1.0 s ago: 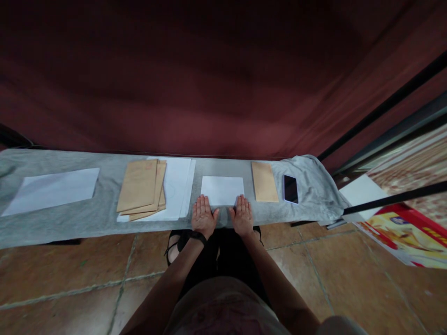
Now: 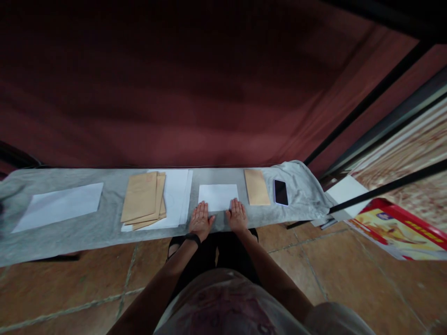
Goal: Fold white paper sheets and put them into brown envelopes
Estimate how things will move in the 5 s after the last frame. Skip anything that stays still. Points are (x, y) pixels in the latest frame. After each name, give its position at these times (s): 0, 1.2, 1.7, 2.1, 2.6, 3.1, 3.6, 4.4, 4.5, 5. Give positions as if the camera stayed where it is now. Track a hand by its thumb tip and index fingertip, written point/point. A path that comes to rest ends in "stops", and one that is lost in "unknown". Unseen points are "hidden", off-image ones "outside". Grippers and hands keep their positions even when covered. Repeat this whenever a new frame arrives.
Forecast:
left hand: (212, 217)/(206, 205) (218, 195)/(217, 188) (219, 192)/(216, 185) (225, 196)/(222, 187) (217, 201)/(215, 192) (220, 217)/(223, 207) stops
right hand: (229, 212)/(233, 202) (223, 193)/(225, 186) (227, 194)/(233, 186) (227, 194)/(233, 186) (227, 194)/(233, 185) (228, 194)/(233, 186) (216, 207)/(211, 202) (219, 204)/(217, 194) (221, 208)/(219, 197) (226, 195)/(229, 186)

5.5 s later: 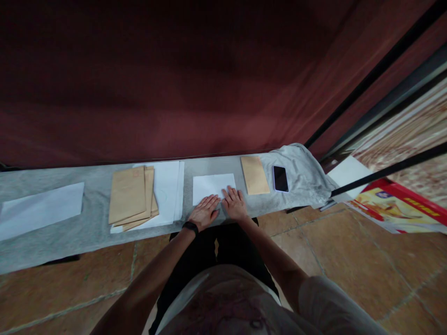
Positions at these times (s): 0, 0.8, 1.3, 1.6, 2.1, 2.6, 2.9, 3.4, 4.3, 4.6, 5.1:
left hand: (217, 212)/(220, 199) (213, 189)/(209, 179) (206, 190)/(200, 180) (211, 201)/(208, 190) (225, 199)/(223, 189) (213, 194)/(206, 184) (208, 193)/(198, 185) (231, 191)/(229, 182) (224, 187)/(223, 178) (235, 189)/(234, 180) (227, 186)/(223, 176)

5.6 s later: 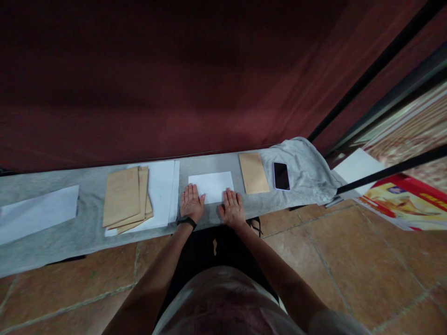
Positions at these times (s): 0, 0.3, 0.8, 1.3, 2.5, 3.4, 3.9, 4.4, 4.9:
left hand: (203, 196)/(194, 186) (200, 201)/(191, 192) (201, 203)/(192, 193) (197, 196)/(196, 192) (196, 196)/(185, 180) (211, 205)/(211, 193) stops
right hand: (220, 207)/(224, 193) (220, 208)/(224, 194) (221, 208)/(224, 194) (220, 208)/(223, 194) (231, 194)/(228, 192) (221, 200)/(222, 192) (216, 203)/(220, 191) (210, 196)/(211, 186) (215, 191)/(218, 180)

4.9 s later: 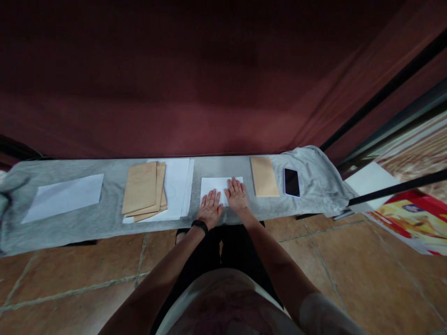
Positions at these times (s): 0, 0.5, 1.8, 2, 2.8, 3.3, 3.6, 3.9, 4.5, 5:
left hand: (221, 206)/(219, 194) (223, 190)/(222, 181) (219, 198)/(217, 187) (218, 198)/(217, 187) (219, 198)/(215, 186) (219, 198)/(215, 186) (219, 197)/(215, 186) (219, 197)/(215, 186) (229, 215)/(224, 201) (216, 216)/(207, 202)
right hand: (227, 191)/(229, 181) (227, 190)/(230, 181) (227, 190)/(231, 180) (221, 190)/(222, 182) (232, 189)/(239, 179) (226, 198)/(230, 187) (222, 207)/(225, 196) (232, 209)/(238, 197) stops

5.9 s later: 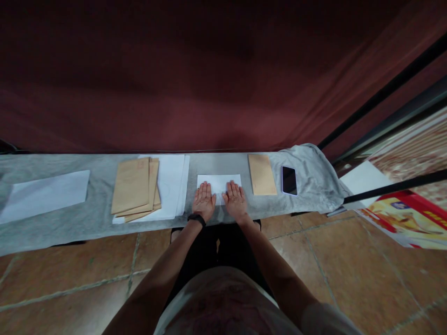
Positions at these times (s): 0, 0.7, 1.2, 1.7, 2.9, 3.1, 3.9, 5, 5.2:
left hand: (214, 197)/(209, 185) (218, 193)/(217, 181) (214, 187)/(210, 177) (205, 187)/(198, 178) (211, 201)/(204, 189) (209, 202)/(202, 191) (210, 203)/(202, 191) (225, 197)/(221, 185) (224, 191)/(220, 180)
right hand: (224, 195)/(228, 184) (224, 191)/(226, 182) (223, 185)/(228, 176) (232, 184)/(240, 176) (231, 199)/(237, 188) (234, 200)/(239, 189) (222, 209)/(222, 196) (225, 210)/(228, 198) (225, 210)/(228, 198)

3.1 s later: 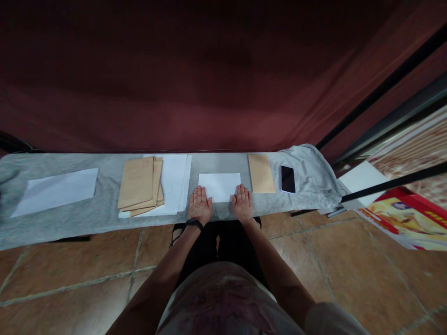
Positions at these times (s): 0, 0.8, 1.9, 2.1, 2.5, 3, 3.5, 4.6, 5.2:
left hand: (210, 199)/(203, 188) (210, 200)/(203, 189) (225, 194)/(221, 183) (224, 189)/(221, 179) (223, 185)/(219, 175) (219, 210)/(222, 198) (220, 211)/(223, 200) (220, 212)/(224, 199) (219, 209)/(221, 197)
right hand: (234, 197)/(239, 187) (222, 205)/(222, 194) (225, 207)/(228, 195) (225, 207)/(228, 195) (225, 207)/(228, 195) (226, 206)/(227, 196) (220, 190)/(220, 181) (235, 202)/(242, 192) (230, 207)/(236, 195)

